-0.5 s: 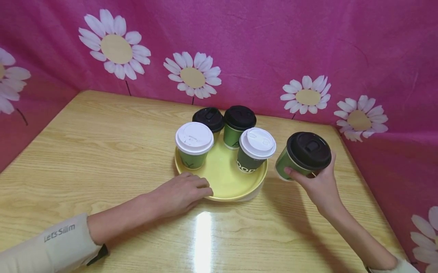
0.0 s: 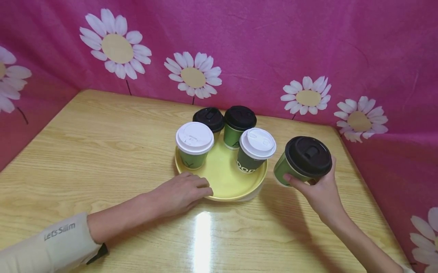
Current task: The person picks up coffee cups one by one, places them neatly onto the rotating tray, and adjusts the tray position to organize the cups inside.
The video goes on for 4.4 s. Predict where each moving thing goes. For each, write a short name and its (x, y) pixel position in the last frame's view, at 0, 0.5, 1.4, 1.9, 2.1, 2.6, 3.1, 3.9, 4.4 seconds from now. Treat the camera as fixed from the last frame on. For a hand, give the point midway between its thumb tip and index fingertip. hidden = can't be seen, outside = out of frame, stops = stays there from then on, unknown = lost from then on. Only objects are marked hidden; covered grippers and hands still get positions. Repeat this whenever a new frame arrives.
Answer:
green coffee cup with black lid: (302, 162) (301, 165) (267, 167) (250, 170) (245, 170) (239, 170) (237, 168) stops
left hand: (210, 194) (210, 195) (210, 195) (210, 194) (210, 194) (209, 193) (211, 194) (219, 176) (227, 173)
right hand: (298, 160) (295, 164) (264, 169) (249, 170) (245, 170) (238, 169) (236, 168) (233, 168) (232, 168)

